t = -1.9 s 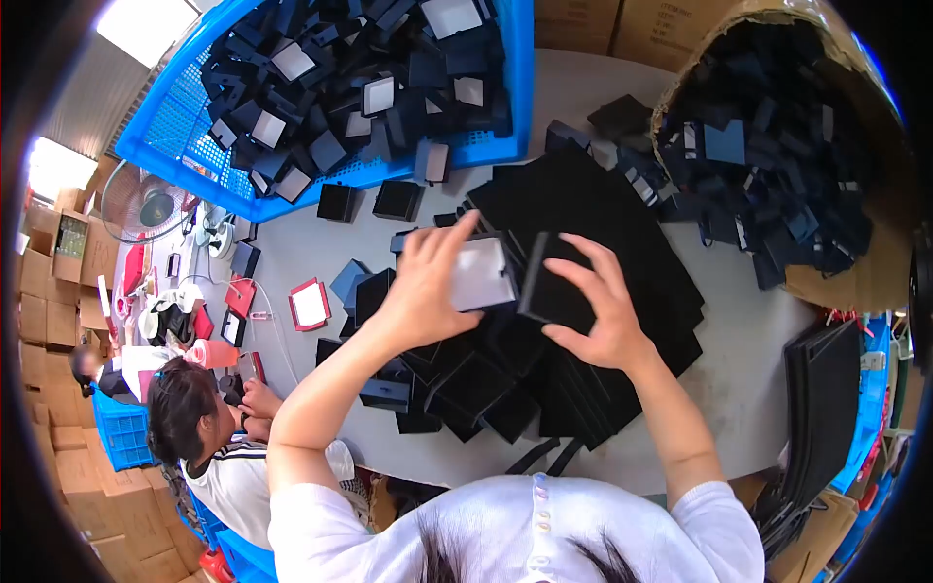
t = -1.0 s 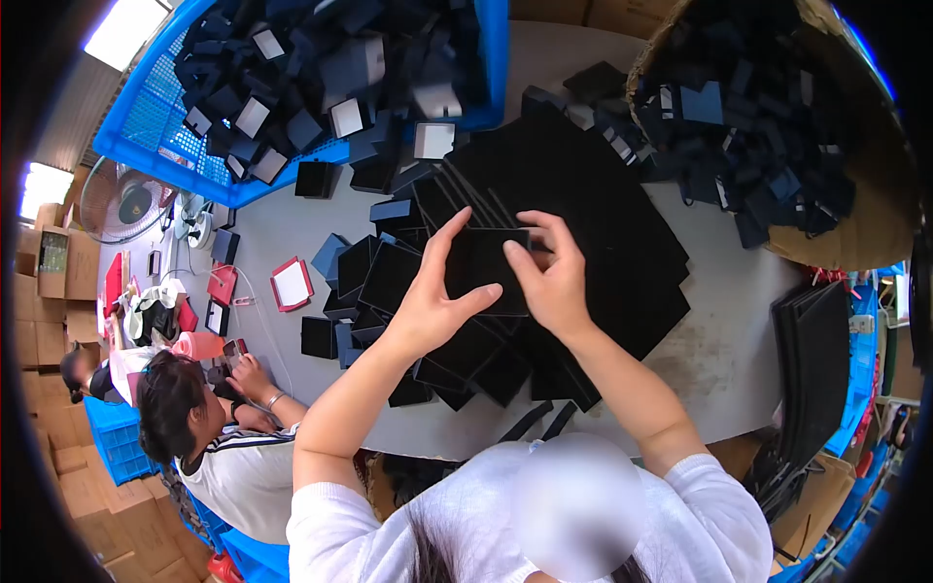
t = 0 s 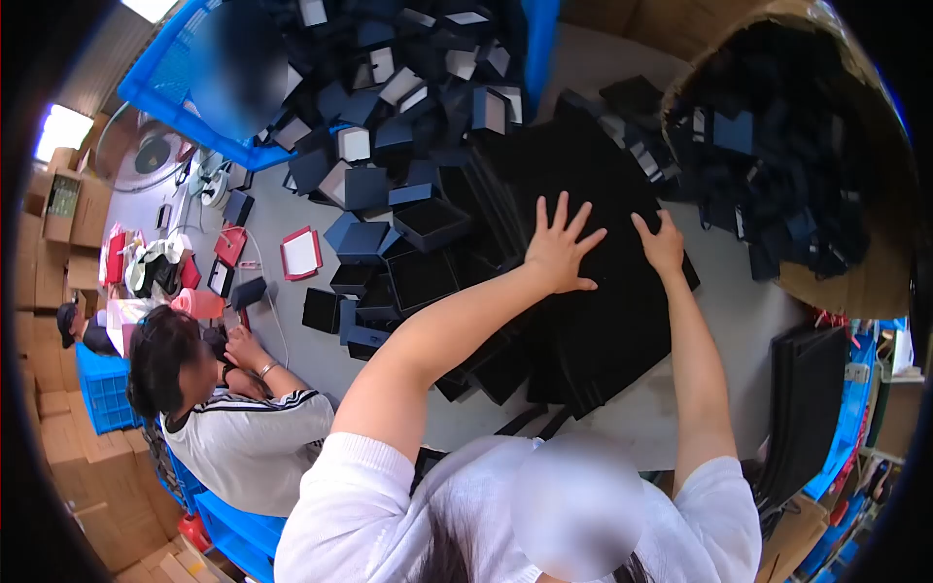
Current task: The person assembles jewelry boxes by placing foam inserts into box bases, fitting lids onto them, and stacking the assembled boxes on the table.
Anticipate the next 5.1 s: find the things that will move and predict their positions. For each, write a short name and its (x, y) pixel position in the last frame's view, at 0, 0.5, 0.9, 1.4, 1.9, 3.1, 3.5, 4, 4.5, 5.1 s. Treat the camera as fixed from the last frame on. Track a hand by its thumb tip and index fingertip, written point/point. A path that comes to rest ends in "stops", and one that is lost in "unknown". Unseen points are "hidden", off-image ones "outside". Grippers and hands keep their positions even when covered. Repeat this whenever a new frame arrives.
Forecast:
stack of black foam sheets: (590, 255) (587, 259) (599, 257) (616, 270) (608, 270) (607, 257) (603, 255) (608, 263) stops
navy box base: hidden hidden hidden hidden hidden (494, 112) (499, 110) (552, 201) (557, 307) (570, 275)
black foam insert: hidden hidden hidden hidden hidden hidden hidden hidden (620, 244) (612, 289)
left hand: (596, 286)/(608, 231) (600, 321)/(584, 275) (545, 305)/(545, 314) (621, 342)/(581, 298) (570, 323)/(526, 291) (592, 265)/(573, 219) (483, 106)/(464, 101) (531, 204)/(537, 206) (547, 281)/(549, 276) (571, 263)/(562, 225)
right hand: (638, 215)/(659, 209) (657, 223)/(676, 207) (662, 240)/(676, 237) (691, 265)/(700, 257) (661, 268)/(696, 244) (694, 256)/(692, 247) (643, 260)/(647, 246) (589, 252)/(598, 232) (617, 227)/(628, 207) (615, 271)/(615, 258)

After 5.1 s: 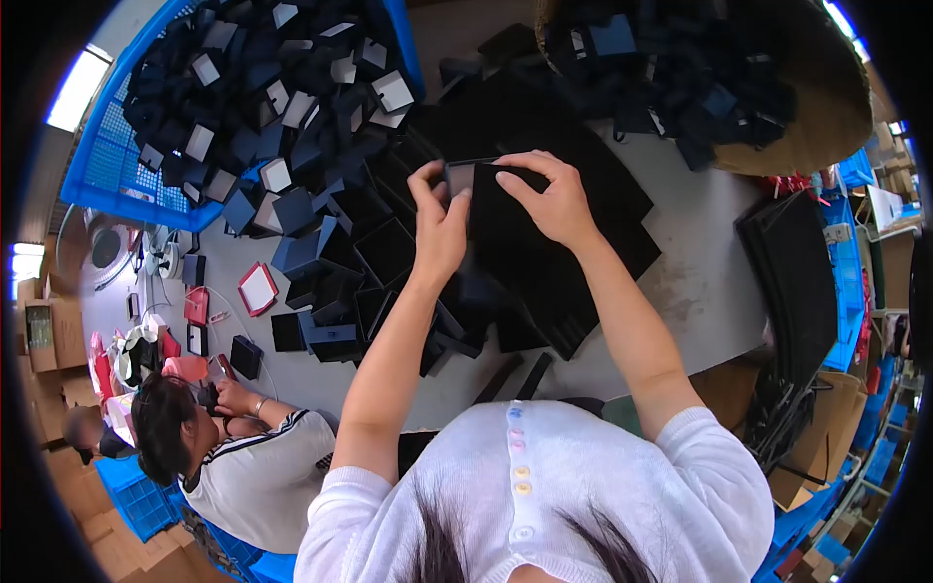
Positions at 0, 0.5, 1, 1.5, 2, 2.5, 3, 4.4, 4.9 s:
navy box base: (464, 201) (403, 264) (334, 304) (334, 304) (334, 304) (334, 304) (334, 304) hidden hidden
black foam insert: (503, 197) (407, 264) (334, 304) (334, 304) (334, 304) (334, 304) (334, 304) hidden hidden
navy box base: hidden (291, 210) (291, 210) (266, 207) (267, 215) (283, 210) (406, 210) (343, 249) (343, 249)
black foam insert: hidden hidden (466, 269) (458, 227) (462, 233) (439, 192) (410, 210) (343, 249) (343, 249)
navy box base: hidden hidden hidden hidden hidden hidden hidden (262, 188) (406, 218)
black foam insert: hidden hidden hidden hidden hidden hidden hidden (443, 140) (401, 216)
left hand: (466, 193)/(449, 164) (366, 241)/(380, 225) (302, 257)/(276, 221) (280, 219)/(256, 189) (269, 210)/(267, 214) (267, 220)/(250, 196) (366, 200)/(376, 177) (253, 200)/(241, 188) (378, 205)/(375, 181)
right hand: (505, 182)/(503, 172) (448, 278)/(439, 246) (482, 280)/(449, 258) (453, 217)/(445, 189) (458, 225)/(446, 193) (430, 173)/(429, 152) (416, 145)/(408, 129) (438, 170)/(442, 124) (411, 206)/(402, 168)

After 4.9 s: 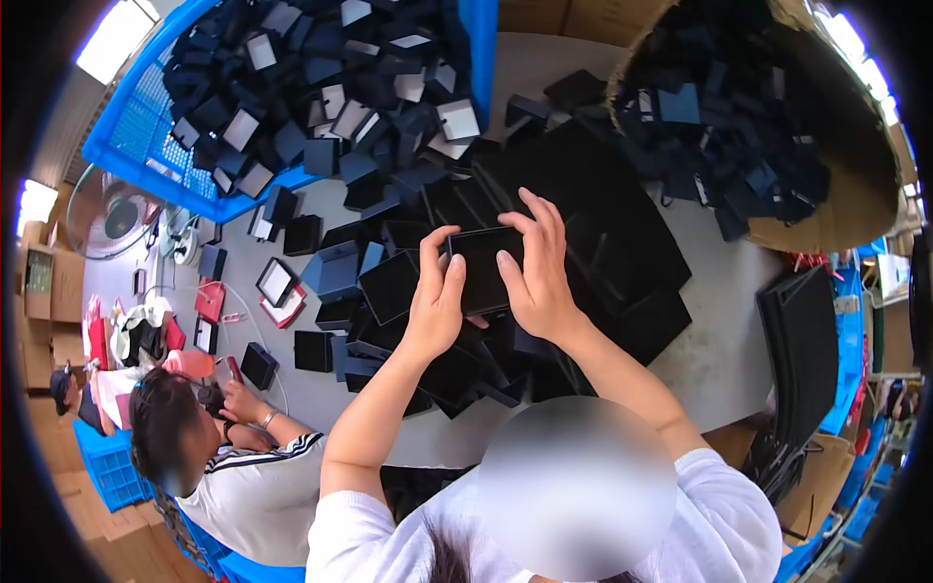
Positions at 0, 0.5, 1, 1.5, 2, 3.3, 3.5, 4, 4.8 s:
navy box base: (484, 270) (469, 310) (469, 310) hidden hidden hidden hidden hidden hidden
black foam insert: (484, 270) (470, 307) (470, 307) hidden hidden hidden hidden hidden hidden
navy box base: hidden (358, 163) (370, 157) (519, 290) (512, 268) hidden hidden hidden hidden
black foam insert: hidden (579, 242) (621, 218) (523, 286) (512, 268) hidden hidden hidden hidden
navy box base: hidden hidden hidden hidden hidden (486, 253) (499, 255) (418, 306) hidden
black foam insert: hidden hidden hidden hidden hidden (489, 252) (499, 255) (418, 306) hidden
navy box base: hidden hidden hidden hidden hidden hidden hidden (434, 169) (441, 238)
black foam insert: hidden hidden hidden hidden hidden hidden hidden (538, 340) (522, 231)
left hand: (468, 257)/(461, 227) (381, 179)/(371, 166) (380, 172)/(368, 169) (526, 328)/(518, 223) (503, 242)/(494, 218) (459, 220)/(469, 200) (478, 228)/(477, 207) (433, 183)/(419, 149) (436, 224)/(420, 185)
right hand: (501, 264)/(501, 223) (577, 266)/(594, 224) (608, 237)/(626, 203) (532, 309)/(515, 277) (536, 263)/(529, 234) (502, 275)/(480, 226) (527, 231)/(523, 189) (563, 353)/(532, 332) (537, 213)/(536, 196)

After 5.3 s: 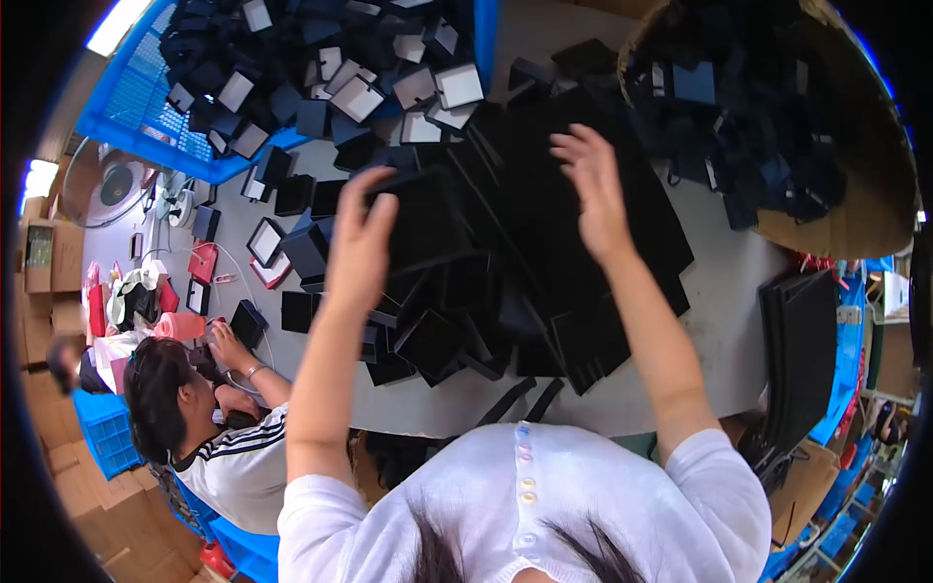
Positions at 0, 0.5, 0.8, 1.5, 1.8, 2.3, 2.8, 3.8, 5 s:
navy box base: (423, 219) (395, 265) hidden hidden hidden hidden hidden hidden hidden
black foam insert: (423, 219) (395, 265) hidden hidden hidden hidden hidden hidden hidden
navy box base: (421, 128) (421, 128) (424, 123) (481, 247) (475, 234) (432, 215) (430, 206) (383, 241) hidden
black foam insert: hidden hidden hidden (488, 236) (480, 232) (438, 213) (431, 205) (383, 241) hidden
navy box base: hidden hidden hidden hidden hidden hidden hidden (362, 141) (538, 216)
black foam insert: hidden hidden hidden hidden hidden (528, 214) (570, 199) (583, 178) (542, 217)
left hand: (405, 208)/(397, 179) (386, 115)/(375, 115) (408, 131)/(399, 127) (473, 195)/(481, 182) (476, 205)/(469, 186) (421, 191)/(413, 173) (415, 190)/(408, 172) (390, 154)/(378, 124) (528, 189)/(533, 166)
right hand: (571, 171)/(570, 137) (564, 315)/(587, 254) (530, 242)/(550, 190) (542, 279)/(516, 242) (542, 281)/(508, 252) (552, 251)/(546, 200) (582, 203)/(594, 163) (608, 183)/(604, 160) (554, 196)/(557, 147)

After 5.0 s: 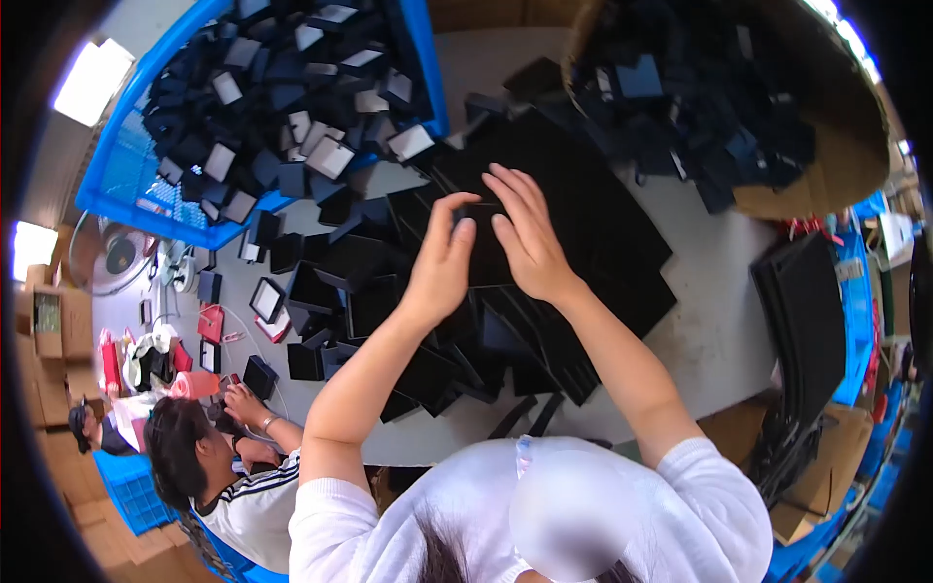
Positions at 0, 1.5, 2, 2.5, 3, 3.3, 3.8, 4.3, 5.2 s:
navy box base: (483, 245) (317, 268) hidden hidden hidden hidden hidden hidden hidden
black foam insert: (487, 245) (317, 268) hidden hidden hidden hidden hidden hidden hidden
navy box base: (411, 143) (460, 209) (402, 282) hidden hidden hidden hidden hidden hidden
black foam insert: hidden (464, 207) (402, 282) hidden hidden hidden hidden hidden hidden
navy box base: hidden (376, 137) (376, 137) (380, 132) (471, 208) (484, 251) (376, 277) (376, 277) hidden
black foam insert: hidden hidden (471, 132) (466, 108) (476, 206) (486, 245) (378, 277) (378, 277) hidden
navy box base: hidden hidden hidden hidden hidden hidden (286, 180) (370, 161) (452, 240)
black foam insert: hidden hidden hidden hidden hidden hidden (592, 325) (571, 221) (457, 240)
left hand: (473, 222)/(476, 200) (424, 179)/(433, 160) (357, 133)/(351, 162) (365, 138)/(357, 141) (424, 182)/(445, 162) (450, 219)/(456, 204) (306, 182)/(298, 183) (346, 144)/(347, 137) (406, 203)/(408, 193)
right hand: (500, 223)/(494, 178) (458, 218)/(442, 180) (484, 124)/(466, 110) (474, 101)/(480, 84) (500, 178)/(488, 151) (532, 262)/(527, 219) (596, 342)/(579, 298) (558, 253)/(555, 193) (494, 243)/(469, 192)

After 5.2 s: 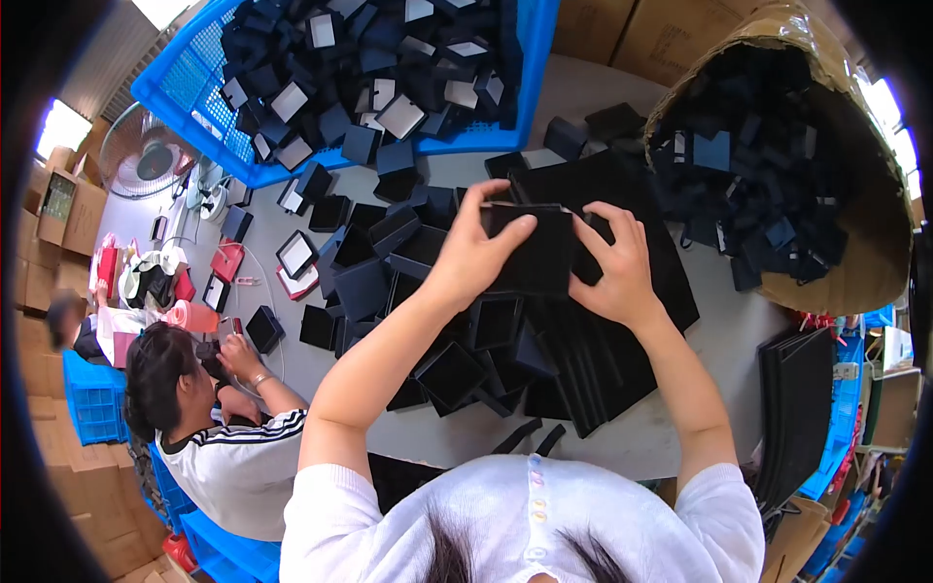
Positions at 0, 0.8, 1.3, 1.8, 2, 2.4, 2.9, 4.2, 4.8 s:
navy box base: (525, 249) (396, 227) (437, 256) (437, 256) hidden hidden hidden hidden hidden
black foam insert: (529, 251) (393, 227) (436, 254) (436, 254) hidden hidden hidden hidden hidden
navy box base: hidden (383, 155) (395, 157) (399, 145) (442, 196) (454, 203) (385, 192) hidden hidden
black foam insert: hidden (593, 221) (597, 233) (573, 192) (477, 200) (469, 202) (385, 193) hidden hidden
left hand: (512, 201)/(513, 193) (412, 218)/(368, 157) (410, 135)/(381, 134) (404, 169)/(388, 116) (443, 241)/(434, 143) (454, 220)/(436, 144) (392, 208)/(373, 152) (483, 300)/(476, 211) (542, 348)/(558, 289)
right hand: (578, 264)/(575, 211) (578, 229)/(587, 187) (603, 264)/(608, 227) (577, 230)/(585, 183) (506, 240)/(485, 183) (514, 247)/(490, 184) (530, 216)/(531, 164) (508, 293)/(508, 225) (678, 355)/(685, 362)

